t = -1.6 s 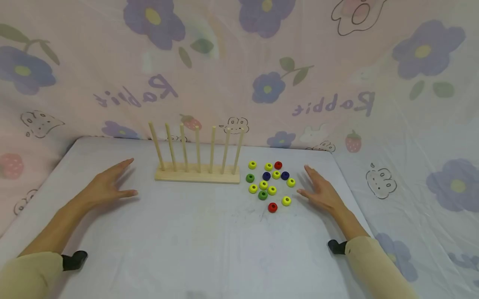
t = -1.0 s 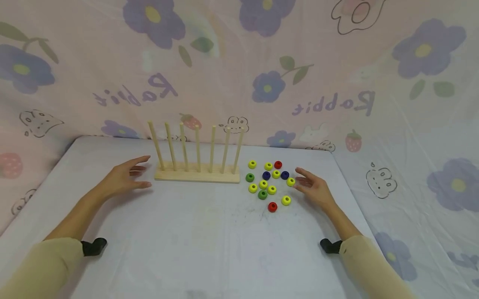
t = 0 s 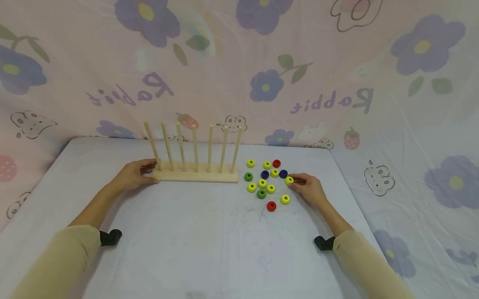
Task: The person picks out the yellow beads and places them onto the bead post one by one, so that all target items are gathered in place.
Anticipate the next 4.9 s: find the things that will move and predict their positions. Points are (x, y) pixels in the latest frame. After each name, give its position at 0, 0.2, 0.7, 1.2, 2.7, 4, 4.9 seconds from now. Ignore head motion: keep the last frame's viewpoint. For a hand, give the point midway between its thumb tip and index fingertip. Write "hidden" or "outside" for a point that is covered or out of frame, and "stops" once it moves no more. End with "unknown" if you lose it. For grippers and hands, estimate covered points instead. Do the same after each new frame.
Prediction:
yellow bead: (289, 180) (289, 180) (290, 177) (286, 167) (260, 129) (218, 112) (190, 106)
right hand: (293, 181) (293, 180) (293, 178) (289, 168) (263, 128) (219, 112) (190, 105)

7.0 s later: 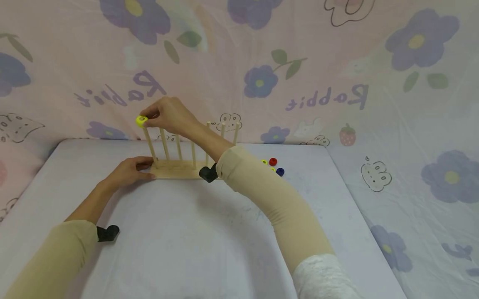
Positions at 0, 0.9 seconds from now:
yellow bead: (141, 120) (157, 167)
right hand: (140, 121) (147, 109)

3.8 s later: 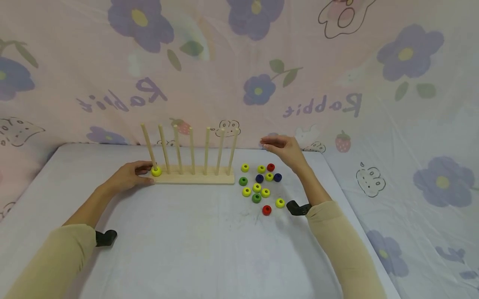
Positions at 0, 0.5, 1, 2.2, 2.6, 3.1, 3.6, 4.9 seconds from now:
yellow bead: (281, 203) (281, 203) (281, 203) (279, 202) (280, 201) (281, 193) (283, 180) (263, 154)
right hand: (266, 143) (275, 160) (280, 179) (281, 202) (281, 202) (283, 193) (284, 181) (265, 154)

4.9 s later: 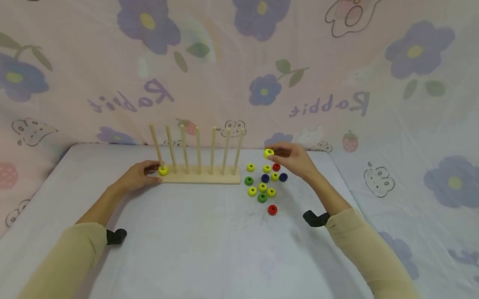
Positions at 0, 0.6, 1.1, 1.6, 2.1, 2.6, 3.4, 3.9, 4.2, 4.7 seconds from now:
yellow bead: (269, 154) (258, 141) (243, 134) (226, 125) (211, 121) (197, 119) (180, 116) (167, 116) (159, 116) (152, 120)
right hand: (270, 154) (259, 141) (244, 133) (226, 125) (210, 121) (197, 118) (178, 114) (166, 114) (158, 116) (151, 119)

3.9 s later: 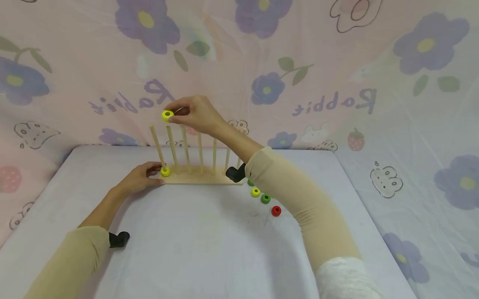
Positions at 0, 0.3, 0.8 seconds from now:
yellow bead: (168, 116) (160, 116) (152, 120)
right hand: (167, 115) (158, 116) (152, 120)

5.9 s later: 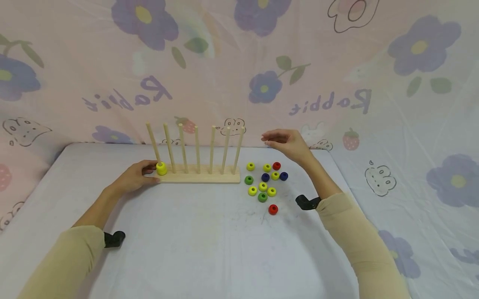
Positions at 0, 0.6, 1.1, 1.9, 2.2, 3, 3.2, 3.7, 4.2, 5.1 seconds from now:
yellow bead: (275, 175) (275, 175) (275, 175) (275, 175) (275, 175) (274, 177) (274, 178) (275, 177) (278, 174) (273, 162)
right hand: (267, 140) (275, 155) (280, 167) (281, 175) (282, 175) (277, 177) (275, 178) (277, 177) (279, 174) (275, 162)

